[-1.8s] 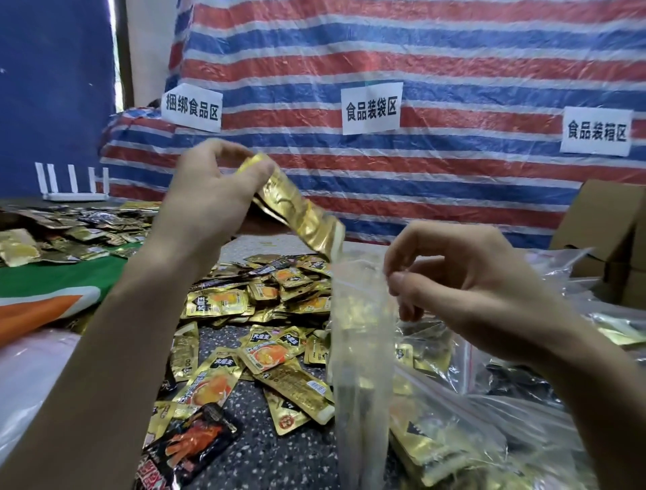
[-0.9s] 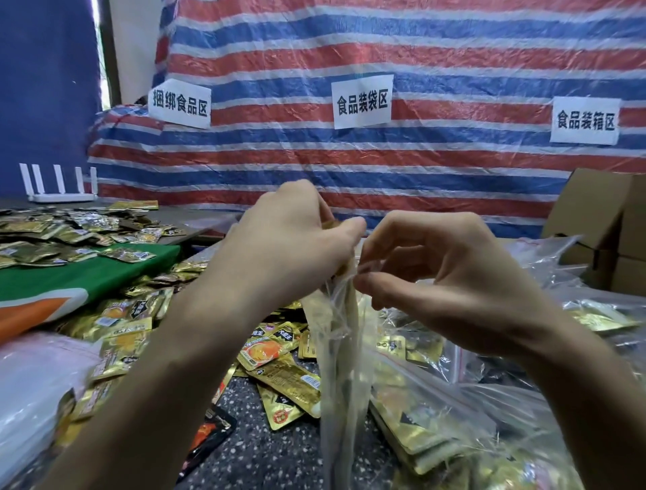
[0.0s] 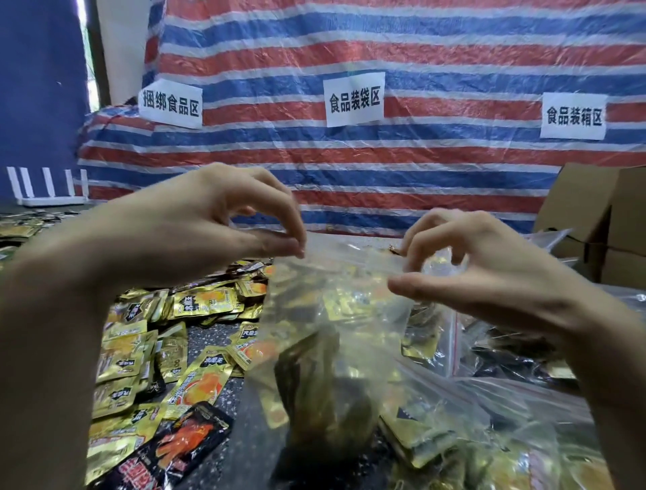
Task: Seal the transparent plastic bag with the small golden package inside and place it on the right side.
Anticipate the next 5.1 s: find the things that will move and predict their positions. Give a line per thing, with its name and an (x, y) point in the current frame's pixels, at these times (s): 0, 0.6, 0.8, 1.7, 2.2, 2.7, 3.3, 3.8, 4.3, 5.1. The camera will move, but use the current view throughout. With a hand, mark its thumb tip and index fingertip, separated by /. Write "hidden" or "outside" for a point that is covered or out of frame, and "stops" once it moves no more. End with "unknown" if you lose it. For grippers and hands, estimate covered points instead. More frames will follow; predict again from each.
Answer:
golden snack packet bundle: (313, 384) (291, 388) (290, 388) (309, 395) (318, 406) (316, 409) (317, 397) (314, 389) (310, 388) (319, 371)
transparent zip bag: (328, 354) (308, 362) (307, 364) (312, 372) (314, 380) (316, 375) (323, 362) (322, 359) (317, 353) (322, 333)
left hand: (313, 249)/(316, 258) (242, 260)/(257, 252) (245, 261)/(249, 261) (307, 273)/(306, 278) (313, 281)/(307, 295) (313, 287)/(301, 299) (288, 272)/(287, 280) (272, 268)/(268, 272) (254, 260)/(255, 267) (284, 251)/(283, 263)
right hand: (374, 284)/(408, 297) (399, 303)/(390, 293) (402, 295)/(394, 278) (302, 276)/(301, 279) (307, 279)/(308, 282) (323, 289)/(334, 302) (360, 286)/(364, 293) (401, 289)/(403, 295) (403, 299)/(425, 309) (377, 304)/(397, 298)

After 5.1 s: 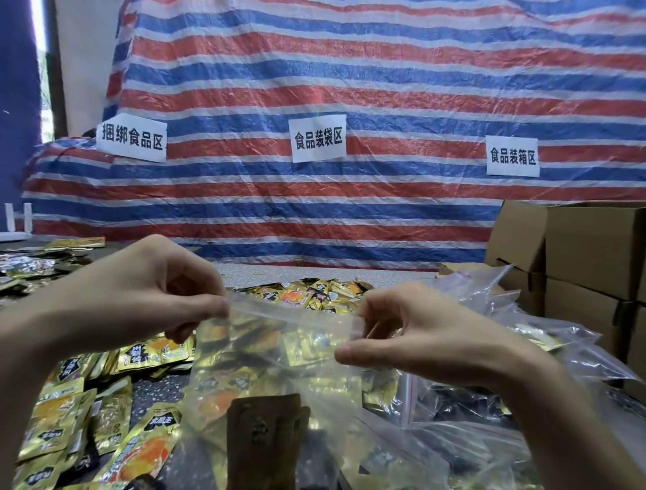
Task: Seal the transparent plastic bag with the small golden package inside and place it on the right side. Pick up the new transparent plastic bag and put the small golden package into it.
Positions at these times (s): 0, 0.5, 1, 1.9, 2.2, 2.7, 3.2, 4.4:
golden snack packet bundle: (265, 443) (259, 438) (224, 376) hidden hidden hidden hidden hidden
transparent zip bag: (271, 394) (252, 393) (228, 348) (364, 370) hidden hidden hidden hidden
left hand: (225, 304)/(229, 315) (240, 307)/(245, 300) (219, 231)/(224, 240) (390, 330)/(395, 308) (300, 389)/(306, 376) outside outside (304, 293)/(289, 273)
right hand: (330, 356)/(354, 345) (318, 325)/(340, 332) (349, 287)/(367, 285) (382, 276)/(382, 296) (281, 367)/(282, 369) (253, 399)/(250, 396) (264, 396)/(259, 400) (333, 328)/(332, 341)

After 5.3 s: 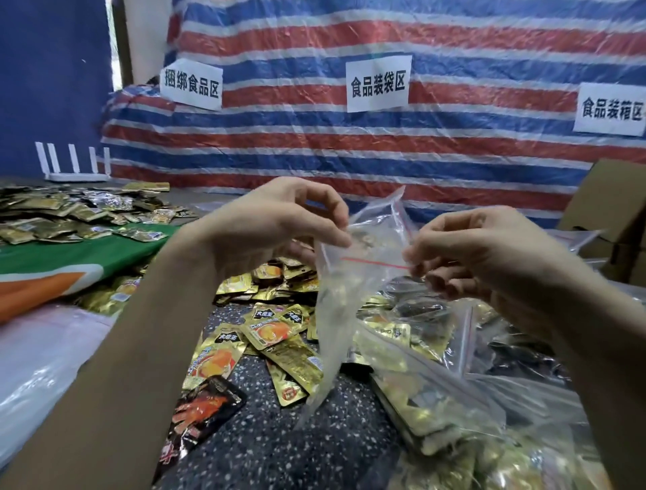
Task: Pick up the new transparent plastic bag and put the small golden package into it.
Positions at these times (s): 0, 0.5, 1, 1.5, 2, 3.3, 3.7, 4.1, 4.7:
transparent zip bag with red strip: (353, 288) (354, 309) (352, 309) (367, 307) (374, 299) (368, 305) (358, 313) (381, 300) (382, 257)
golden snack packet bundle: hidden hidden hidden hidden hidden (292, 139) (343, 191) (377, 279) (333, 303)
left hand: (350, 254)/(349, 232) (339, 245)/(348, 255) (310, 236)/(318, 245) (315, 239)/(322, 234) (293, 263)/(296, 252) (232, 76)/(233, 81) (332, 113)/(330, 117) (408, 122)/(364, 223) (366, 155)/(358, 161)
right hand: (398, 267)/(409, 263) (397, 251)/(373, 240) (407, 264)/(396, 273) (403, 259)/(392, 263) (412, 261)/(404, 265) (388, 286)/(383, 292) (378, 263)/(373, 269) (406, 209)/(395, 207) (461, 192)/(461, 196)

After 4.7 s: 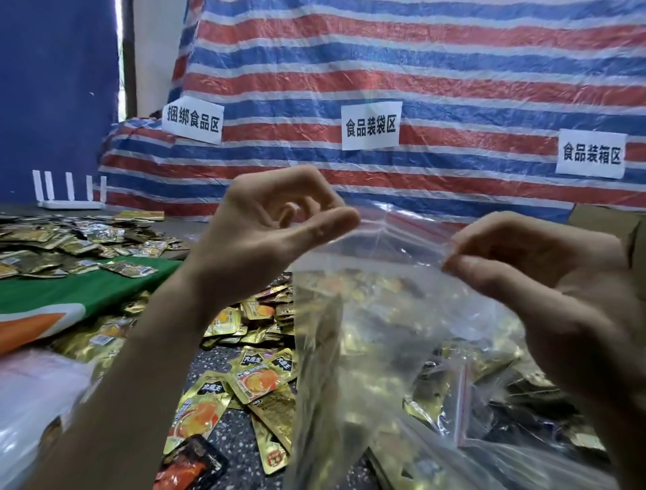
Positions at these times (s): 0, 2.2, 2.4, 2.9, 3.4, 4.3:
transparent zip bag with red strip: (368, 333) (358, 391) (361, 388) (383, 382) (346, 383) (323, 380)
golden snack packet bundle: (318, 384) (341, 430) (346, 431) (354, 413) hidden hidden
golden snack packet bundle: hidden (325, 230) (353, 299) (387, 353) (346, 428) (336, 425)
left hand: (354, 229)/(346, 231) (311, 168)/(308, 190) (365, 214)/(355, 244) (422, 205)/(376, 288) (370, 297)/(353, 302) (266, 277)/(291, 245)
right hand: (446, 272)/(446, 277) (386, 309)/(385, 320) (389, 303)/(386, 312) (404, 267)/(405, 278) (390, 334)/(417, 346) (435, 349)/(410, 322)

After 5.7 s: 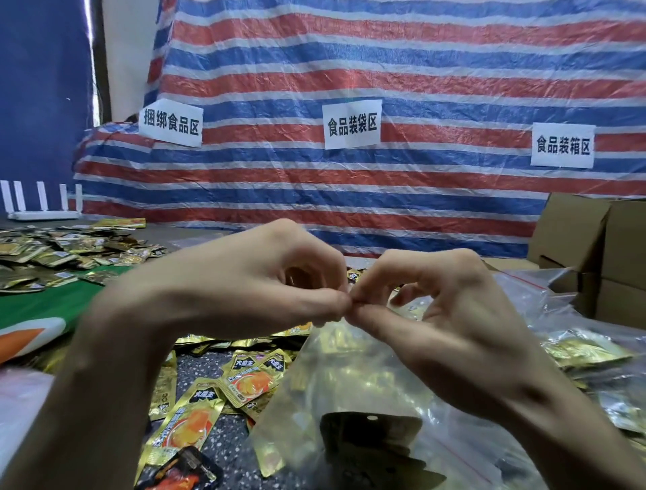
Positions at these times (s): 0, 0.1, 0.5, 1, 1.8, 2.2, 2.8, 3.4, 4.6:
transparent zip bag with red strip: (348, 404) (347, 403) (356, 404) (351, 396) (376, 410) (386, 409) (353, 386) (337, 375) (404, 204)
golden snack packet bundle: (371, 450) (372, 451) (377, 455) (378, 445) (362, 458) (389, 462) (354, 437) (336, 421) (382, 232)
left hand: (356, 304)/(345, 321) (356, 303)/(338, 324) (379, 309)/(347, 327) (349, 294)/(338, 308) (353, 303)/(341, 322) (374, 295)/(346, 316) (317, 271)/(311, 287) (289, 268)/(287, 278) (397, 135)/(406, 143)
right hand: (345, 311)/(342, 314) (332, 309)/(340, 318) (346, 309)/(350, 325) (366, 308)/(363, 323) (334, 305)/(338, 322) (359, 302)/(351, 318) (375, 316)/(374, 330) (408, 336)/(418, 350) (469, 285)/(462, 305)

